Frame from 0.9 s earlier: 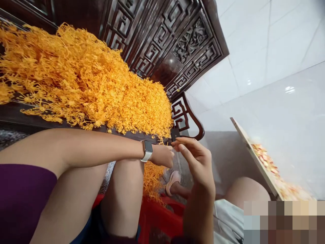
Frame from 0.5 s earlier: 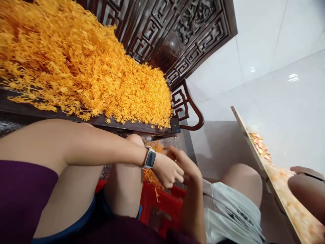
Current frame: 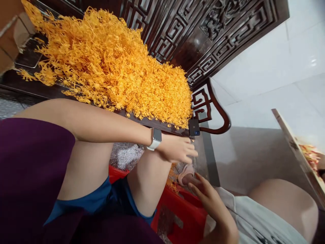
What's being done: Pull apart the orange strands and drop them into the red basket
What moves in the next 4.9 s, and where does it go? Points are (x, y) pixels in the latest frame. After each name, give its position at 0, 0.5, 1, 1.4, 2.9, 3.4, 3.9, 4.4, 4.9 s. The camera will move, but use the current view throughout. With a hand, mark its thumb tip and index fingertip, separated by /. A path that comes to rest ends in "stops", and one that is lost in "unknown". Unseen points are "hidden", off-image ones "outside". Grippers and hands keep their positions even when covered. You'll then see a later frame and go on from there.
orange plastic flower sprig: hidden hidden hidden (128, 35) (262, 80) (280, 62) (196, 122) (181, 127) (177, 118)
left hand: (182, 160)/(185, 161) (145, 88)/(148, 80) (118, 66)/(106, 44) (117, 68)/(104, 48) unknown
right hand: (192, 182)/(191, 173) (152, 141)/(152, 139) (142, 65)/(142, 60) (134, 39)/(131, 38) (291, 66)/(296, 70) (304, 42)/(312, 37) unknown

